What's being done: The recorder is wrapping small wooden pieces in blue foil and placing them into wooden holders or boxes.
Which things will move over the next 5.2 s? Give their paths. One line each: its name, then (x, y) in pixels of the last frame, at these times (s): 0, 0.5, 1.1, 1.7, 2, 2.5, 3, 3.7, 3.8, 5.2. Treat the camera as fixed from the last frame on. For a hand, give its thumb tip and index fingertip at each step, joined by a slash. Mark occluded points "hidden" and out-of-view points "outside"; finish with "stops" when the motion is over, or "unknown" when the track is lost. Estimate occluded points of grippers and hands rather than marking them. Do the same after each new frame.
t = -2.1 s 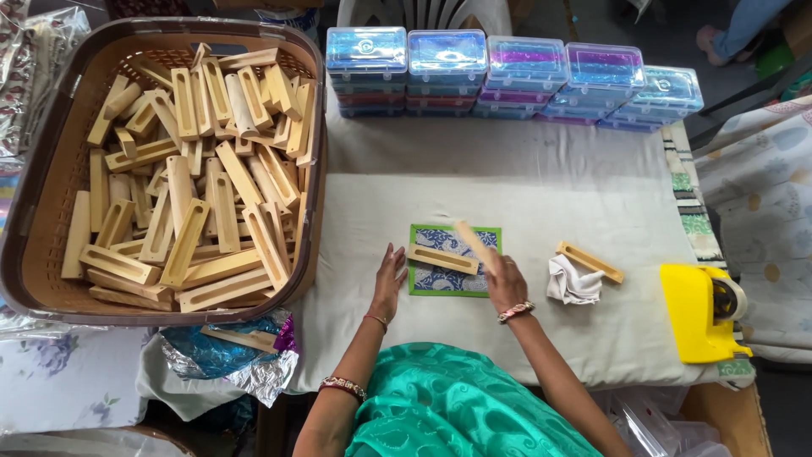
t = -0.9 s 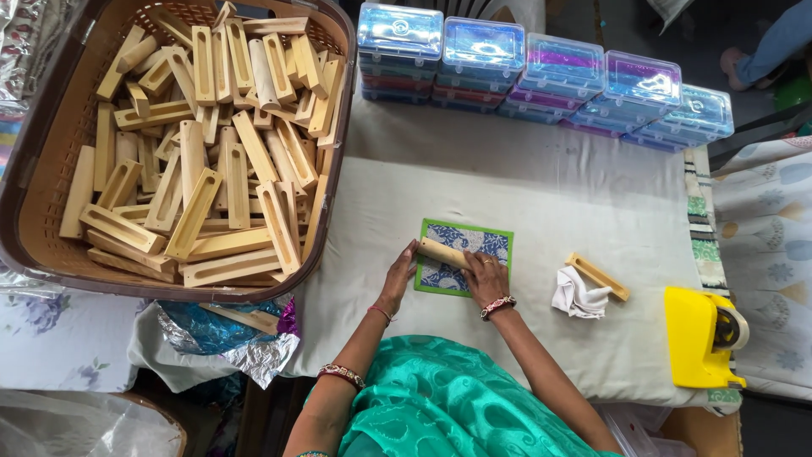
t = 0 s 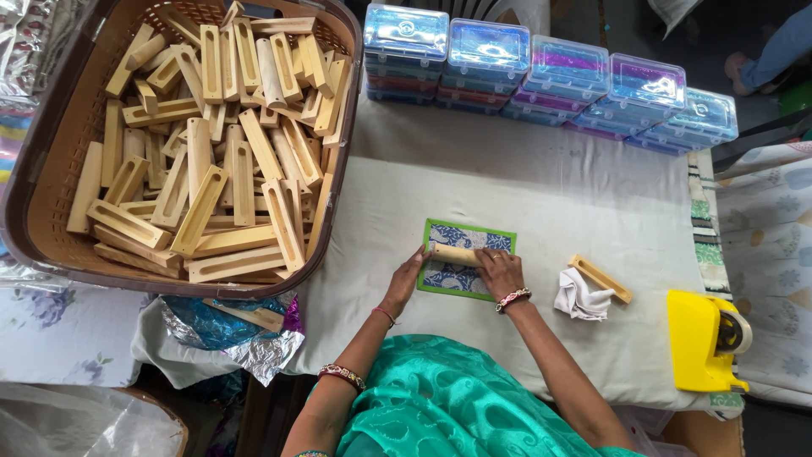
rounded wooden incense holder: (454, 255) (460, 252) (456, 255) (452, 270) (455, 269) (456, 268) (452, 267) (457, 273) stops
slotted wooden incense holder: (246, 315) (246, 315) (246, 315) (246, 315) (246, 315) (246, 315) (246, 315) (246, 315) (246, 315) (274, 302)
left hand: (420, 254)/(427, 248) (414, 277)/(416, 267) (374, 309)/(380, 301) (367, 308)/(373, 302) (366, 309)/(371, 302) (362, 309)/(367, 302) (340, 313)/(346, 305) (208, 346)/(210, 341) (204, 344)/(198, 350) (230, 326)/(219, 325)
right hand: (477, 270)/(476, 250) (474, 268)/(478, 244) (475, 268)/(473, 249) (467, 286)/(469, 263) (465, 283)/(470, 263) (464, 285)/(470, 258) (459, 282)/(467, 254) (404, 300)/(401, 284) (385, 301)/(382, 290) (293, 295)/(295, 294)

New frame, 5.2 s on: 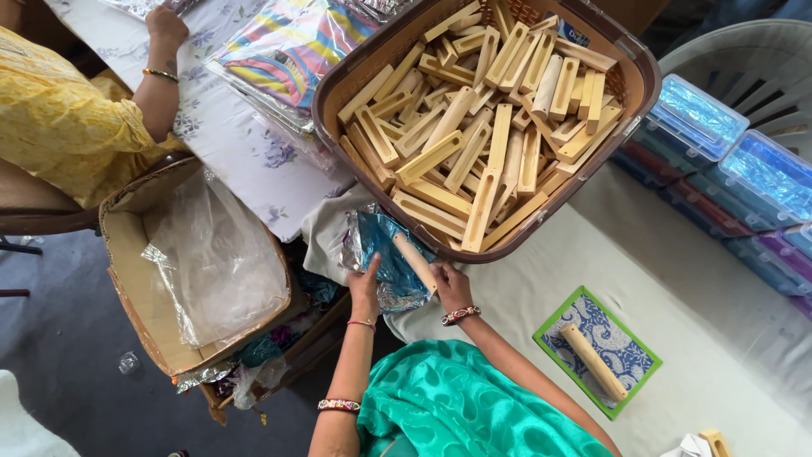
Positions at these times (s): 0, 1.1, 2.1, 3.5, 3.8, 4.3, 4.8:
blue foil sheet: (384, 264) (335, 262) (455, 325) (510, 311) (509, 314) (491, 303) (523, 305)
left hand: (378, 256)/(369, 249) (312, 279)/(316, 267) (443, 311)/(438, 295) (487, 287)/(505, 300) (487, 286)/(497, 299) (475, 280)/(460, 275) (493, 285)/(497, 276)
right hand: (432, 267)/(433, 267) (420, 276)/(426, 266) (435, 370)/(443, 333) (508, 321)/(511, 320) (522, 322)/(526, 320) (518, 332)/(529, 316) (551, 349)/(530, 339)

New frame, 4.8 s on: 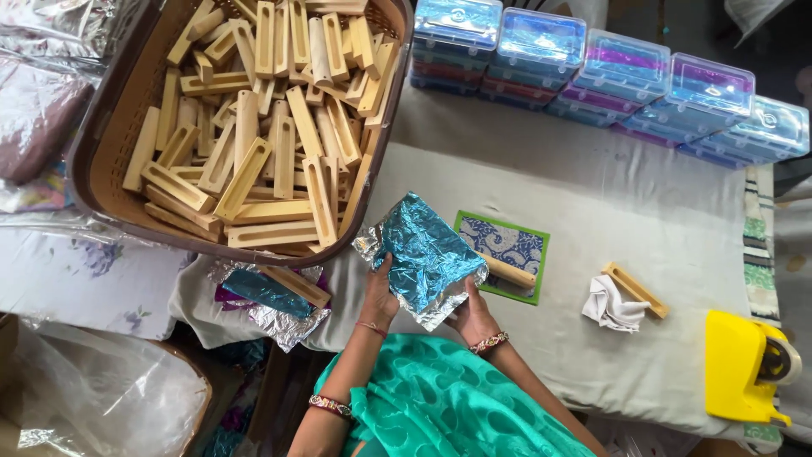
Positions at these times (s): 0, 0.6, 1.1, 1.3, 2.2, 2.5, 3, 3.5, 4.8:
rounded wooden incense holder: (505, 270) (505, 270) (505, 270) (487, 261) (517, 254) (478, 249) (527, 244) (557, 262) (557, 262)
blue foil sheet: (424, 258) (453, 271) (429, 269) (409, 266) (468, 265) stops
left hand: (391, 254)/(393, 244) (389, 294)/(383, 290) (411, 255)/(406, 255) (391, 256)/(390, 255) (450, 249)/(441, 252) (444, 250)/(434, 246) (463, 268)/(453, 229) (461, 271)/(451, 228) (461, 255)/(458, 224)
right hand: (467, 279)/(450, 279) (472, 250)/(471, 237) (488, 221)/(489, 208) (498, 265)/(500, 251) (512, 278)/(529, 255) (481, 266)/(486, 248) (525, 264)/(536, 247) (466, 270)/(480, 242) (459, 273)/(475, 246)

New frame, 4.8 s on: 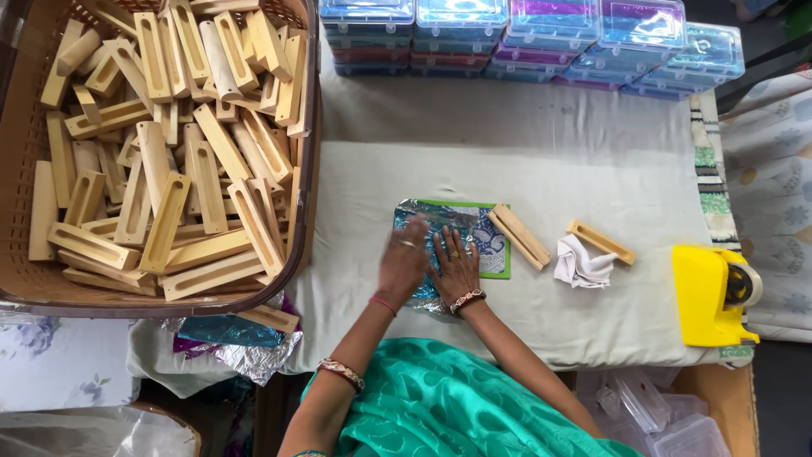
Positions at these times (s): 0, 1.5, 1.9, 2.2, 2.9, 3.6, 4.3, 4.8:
rounded wooden incense holder: (520, 236) (520, 236) (520, 236) (520, 236) (520, 236) (520, 236) (506, 227) (504, 229)
left hand: (424, 247)/(414, 216) (416, 244)/(414, 217) (400, 234)/(391, 206) (406, 283)/(397, 245) (430, 252)/(427, 225) (440, 262)/(428, 225) stops
right hand: (425, 264)/(437, 234) (425, 265)/(434, 235) (424, 265)/(434, 235) (425, 263)/(435, 233) (427, 262)/(434, 232) (469, 249)/(477, 226) (507, 244)/(516, 226) (508, 246)/(516, 227)

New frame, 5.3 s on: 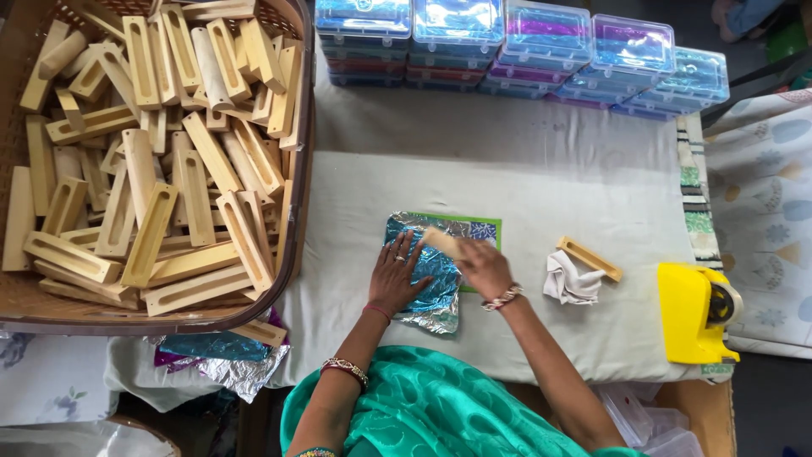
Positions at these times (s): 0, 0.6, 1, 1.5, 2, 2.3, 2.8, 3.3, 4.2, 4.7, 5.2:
rounded wooden incense holder: (444, 244) (418, 231) (409, 235) (411, 235) (422, 238) (423, 238) (422, 239) (423, 239) (428, 255) hidden hidden
left hand: (433, 277)/(421, 239) (396, 252)/(386, 233) (399, 260)/(381, 226) (399, 242)/(382, 206) (392, 235)/(392, 222) (393, 235)/(393, 221) (393, 235)/(384, 203) (393, 234)/(386, 203) (394, 250)/(399, 241) (392, 257)/(398, 248) (397, 246)/(387, 241)
right hand: (455, 262)/(458, 240) (433, 245)/(432, 222) (427, 248)/(422, 229) (428, 249)/(422, 229) (446, 258)/(447, 230) (456, 255)/(462, 230) (454, 256)/(456, 236) (461, 231)/(466, 213) (465, 260)/(459, 253) (447, 265)/(453, 251) (455, 261)/(458, 243)

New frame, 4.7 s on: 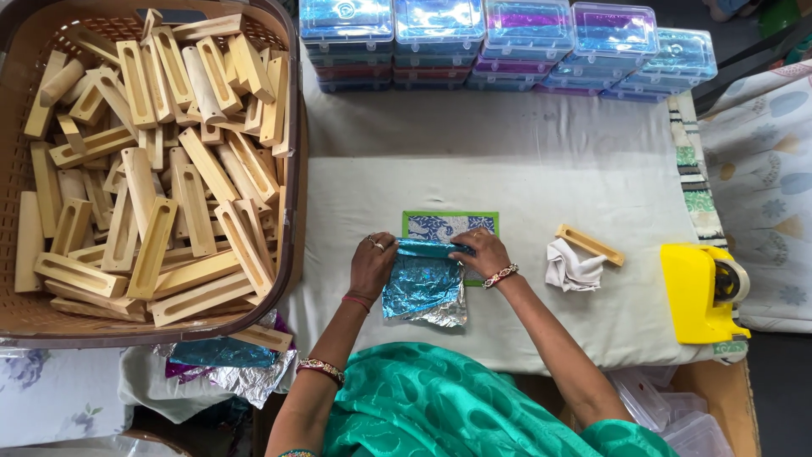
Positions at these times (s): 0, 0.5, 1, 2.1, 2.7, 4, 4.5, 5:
blue foil sheet: (424, 279) (431, 276) (439, 259) (440, 255) (439, 257) (437, 248) (436, 251) (434, 243)
left hand: (392, 252)/(397, 243) (395, 241)/(386, 237) (409, 242)/(409, 227) (410, 245)/(412, 232) (417, 248)/(412, 233) (415, 245)/(415, 231) (417, 245)/(410, 233) (419, 246)/(410, 222)
right hand: (448, 257)/(453, 242) (456, 252)/(457, 234) (460, 237)/(463, 220) (453, 240)/(461, 227) stops

